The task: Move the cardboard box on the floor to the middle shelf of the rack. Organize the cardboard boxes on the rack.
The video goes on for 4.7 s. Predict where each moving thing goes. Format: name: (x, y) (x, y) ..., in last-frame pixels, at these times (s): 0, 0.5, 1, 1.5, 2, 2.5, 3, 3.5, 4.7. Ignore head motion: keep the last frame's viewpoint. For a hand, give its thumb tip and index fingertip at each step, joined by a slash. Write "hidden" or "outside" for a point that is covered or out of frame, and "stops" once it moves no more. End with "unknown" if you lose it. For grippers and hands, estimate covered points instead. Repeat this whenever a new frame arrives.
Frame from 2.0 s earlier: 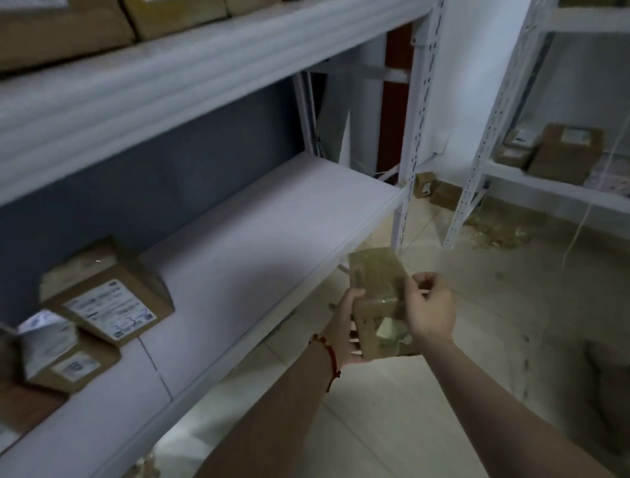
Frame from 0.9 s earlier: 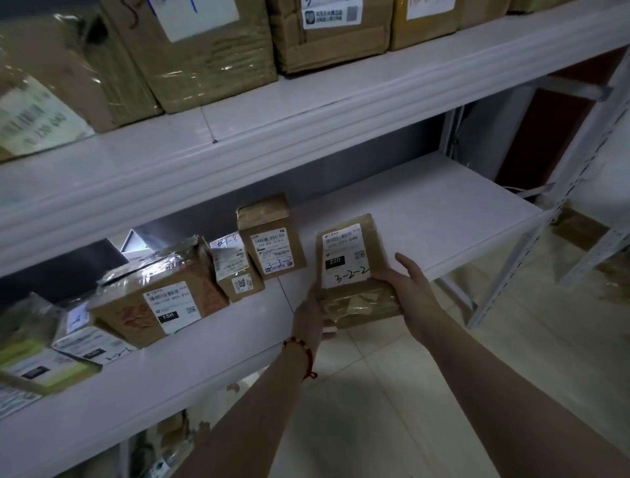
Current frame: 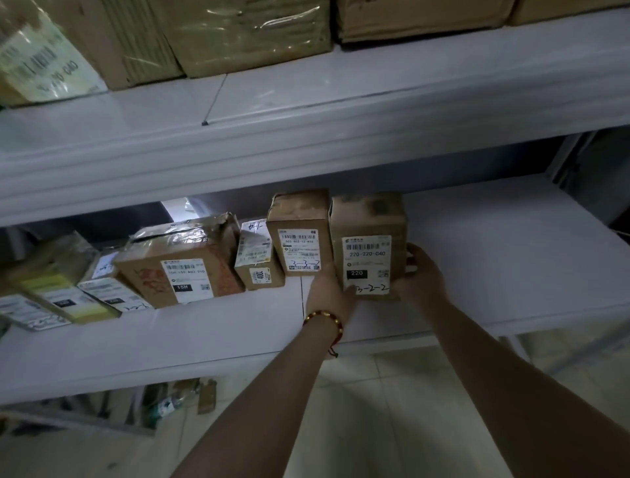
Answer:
taped cardboard box marked 3-2-2: (368, 246) (369, 235) (360, 223) (358, 225) (346, 240) stops
left hand: (353, 286)/(343, 271) (355, 266)/(341, 263) (334, 254)/(329, 260) (273, 271)/(270, 284) (196, 319)/(185, 313) outside unknown
right hand: (391, 273)/(397, 245) (391, 262)/(395, 254) (373, 250)/(385, 243) (333, 269)/(348, 261) (231, 306)/(231, 306) outside unknown

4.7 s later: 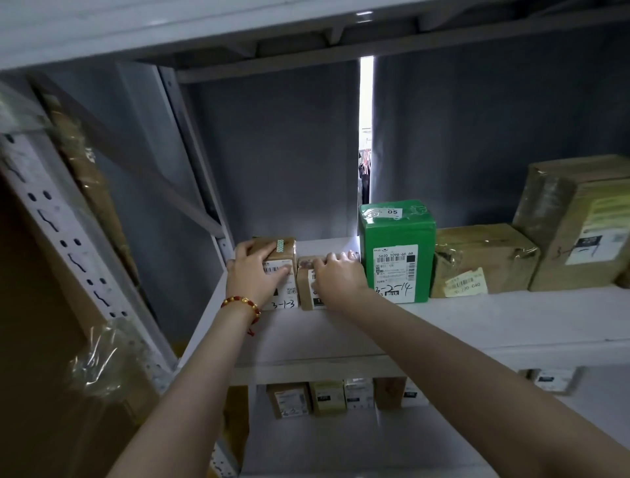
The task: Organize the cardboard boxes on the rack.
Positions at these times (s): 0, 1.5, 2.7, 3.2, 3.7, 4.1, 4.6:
left hand: (287, 265)/(273, 242) outside outside outside outside outside outside
right hand: (319, 278)/(322, 259) outside outside outside outside outside outside

